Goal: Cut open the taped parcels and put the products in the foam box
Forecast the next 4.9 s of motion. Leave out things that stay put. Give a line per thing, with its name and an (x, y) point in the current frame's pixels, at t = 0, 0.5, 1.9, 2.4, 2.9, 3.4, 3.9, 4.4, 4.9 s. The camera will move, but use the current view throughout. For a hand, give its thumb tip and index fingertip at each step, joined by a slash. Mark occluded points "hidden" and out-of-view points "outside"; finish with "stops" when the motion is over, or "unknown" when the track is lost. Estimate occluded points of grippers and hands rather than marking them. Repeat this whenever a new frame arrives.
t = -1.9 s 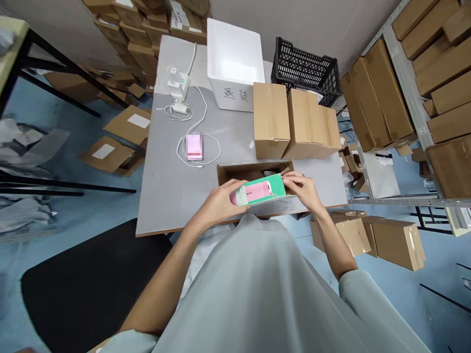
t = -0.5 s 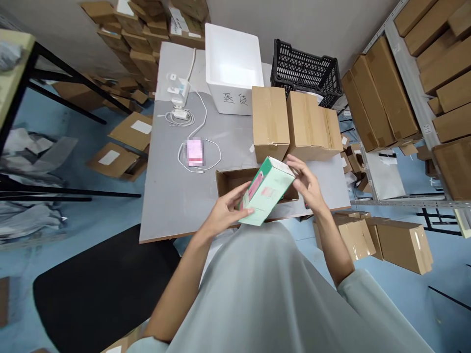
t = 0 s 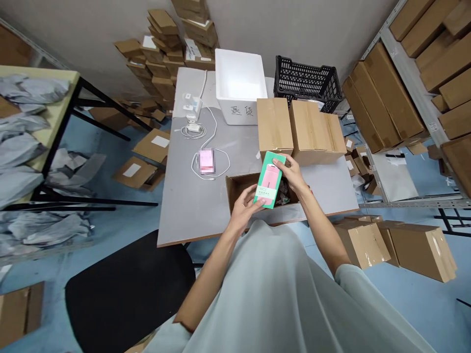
green and pink product box: (270, 179) (264, 182) (263, 181) (266, 180) (263, 179) (268, 179) (268, 179) (276, 176) (263, 186)
left hand: (265, 198)/(259, 185) (251, 201)/(257, 195) (256, 202)/(253, 191) (256, 201)/(251, 186) (256, 201)/(253, 190) (262, 197)/(257, 187) (257, 191)/(267, 192) (278, 196)/(264, 184) (260, 184)/(256, 177)
right hand: (272, 159)/(275, 157) (277, 162)/(273, 156) (273, 161)/(275, 156) (272, 165)/(276, 156) (279, 162)/(279, 154) (281, 164)/(283, 157) (287, 160)/(284, 157) (297, 158)/(291, 153) (281, 195)/(277, 182)

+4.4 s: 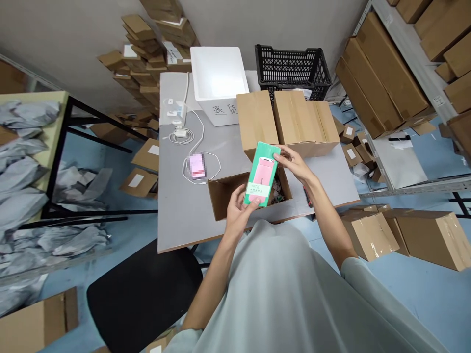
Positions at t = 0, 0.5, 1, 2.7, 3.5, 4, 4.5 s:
green and pink product box: (263, 175) (249, 188) (242, 157) (212, 79) stops
open cardboard box with crumpled paper: (239, 191) (239, 191) (239, 191) (239, 191) (196, 231) hidden hidden
left hand: (258, 198)/(246, 185) (238, 187)/(236, 179) (217, 173)/(214, 161) (205, 210)/(204, 207) (203, 241)/(204, 225) outside outside
right hand: (271, 155)/(269, 150) (260, 198)/(250, 184) (235, 135)/(240, 117) (298, 172)/(297, 170) (273, 202)/(269, 193) (122, 261)/(140, 241) outside

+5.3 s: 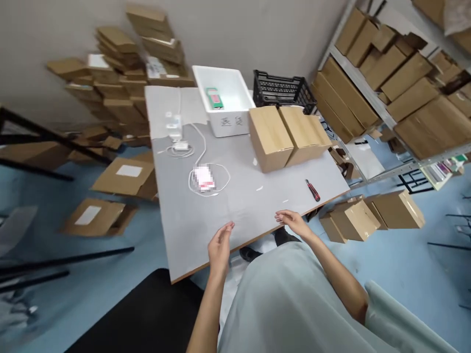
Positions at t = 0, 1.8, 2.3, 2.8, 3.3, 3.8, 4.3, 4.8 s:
taped cardboard parcel with white label: (321, 133) (343, 142) (307, 181) (282, 194) (274, 194) (274, 192) (270, 192) (270, 192)
left hand: (230, 226)/(233, 223) (330, 162)/(322, 150) (285, 177)/(284, 172) (244, 193)/(244, 190) (253, 208)/(247, 203) (250, 208)/(246, 206) (246, 204)/(244, 204) (244, 218)/(249, 217)
right hand: (277, 216)/(275, 215) (346, 158)/(345, 158) (308, 205)/(303, 200) (286, 211)/(280, 207) (297, 192)/(292, 186) (296, 187)/(293, 184) (293, 180)/(289, 182) (296, 200)/(292, 197)

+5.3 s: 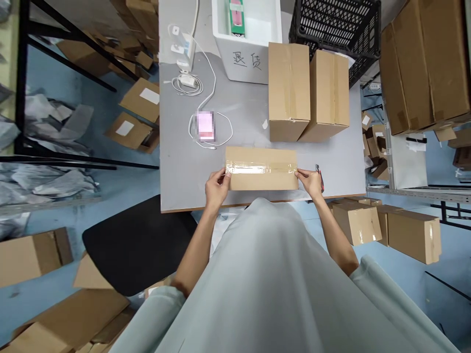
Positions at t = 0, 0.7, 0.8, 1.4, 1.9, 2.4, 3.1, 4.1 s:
left hand: (230, 173)/(229, 169) (235, 186)/(233, 182) (240, 187)/(236, 182) (239, 181)/(237, 173) (226, 176)/(234, 178) (228, 178)/(232, 177) (218, 164)/(227, 170) (249, 166)/(248, 162)
right hand: (294, 172)/(294, 170) (292, 186)/(290, 182) (287, 190)/(285, 185) (296, 174)/(295, 173) (299, 169)/(292, 173) (298, 173)/(295, 171) (291, 163)/(289, 165) (296, 164)/(286, 162)

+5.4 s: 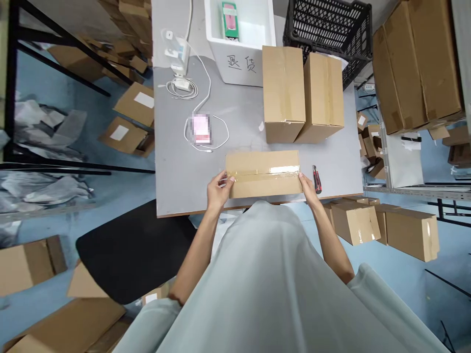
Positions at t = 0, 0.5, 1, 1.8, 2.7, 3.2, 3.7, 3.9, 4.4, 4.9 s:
taped cardboard parcel: (283, 93) (283, 93) (283, 93) (285, 94) (318, 92) stops
taped cardboard parcel: (323, 96) (323, 96) (323, 96) (326, 95) (357, 93) stops
red and black utility knife: (316, 179) (316, 179) (316, 179) (316, 179) (316, 179) (309, 172) (306, 164) (309, 167) (307, 158) (244, 175)
left hand: (234, 177)/(229, 171) (227, 160)/(238, 170) (231, 182)/(235, 172) (274, 113)/(265, 111) (297, 121)/(283, 114) (230, 174)/(233, 175) (222, 158)/(234, 162) (234, 170)/(232, 163) (237, 179)/(232, 166) (239, 182)/(239, 167)
right hand: (300, 172)/(292, 168) (299, 159)/(287, 166) (301, 172)/(296, 172) (326, 122)/(326, 124) unknown

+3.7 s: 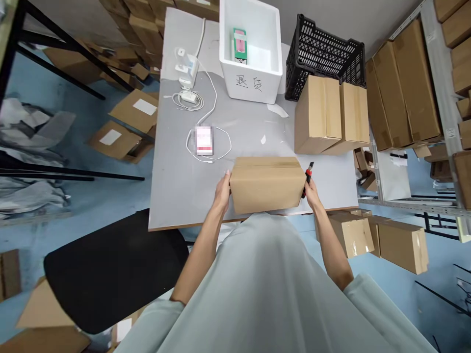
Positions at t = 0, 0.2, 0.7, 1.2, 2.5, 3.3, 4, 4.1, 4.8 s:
taped cardboard parcel with white label: (267, 183) (270, 181) (267, 188) (267, 186) (265, 189) (246, 185) (284, 175) (283, 172) (277, 173)
red and black utility knife: (308, 178) (311, 182) (310, 174) (249, 189) (306, 186) (309, 183) (321, 173) (316, 173) (303, 177)
left hand: (228, 171)/(238, 175) (239, 183)/(236, 176) (241, 193)/(236, 179) (243, 195)/(242, 180) (242, 194)/(239, 179) (214, 190)/(196, 183) (259, 184)/(254, 174) (258, 178)/(253, 169) (254, 163)/(256, 149)
right hand: (303, 178)/(301, 179) (305, 183)/(303, 182) (310, 174)/(305, 172) (259, 191)/(254, 184) (299, 187)/(291, 186) (300, 181)/(298, 186) (310, 176)/(311, 179) (306, 175)/(308, 177) (298, 178)/(310, 171)

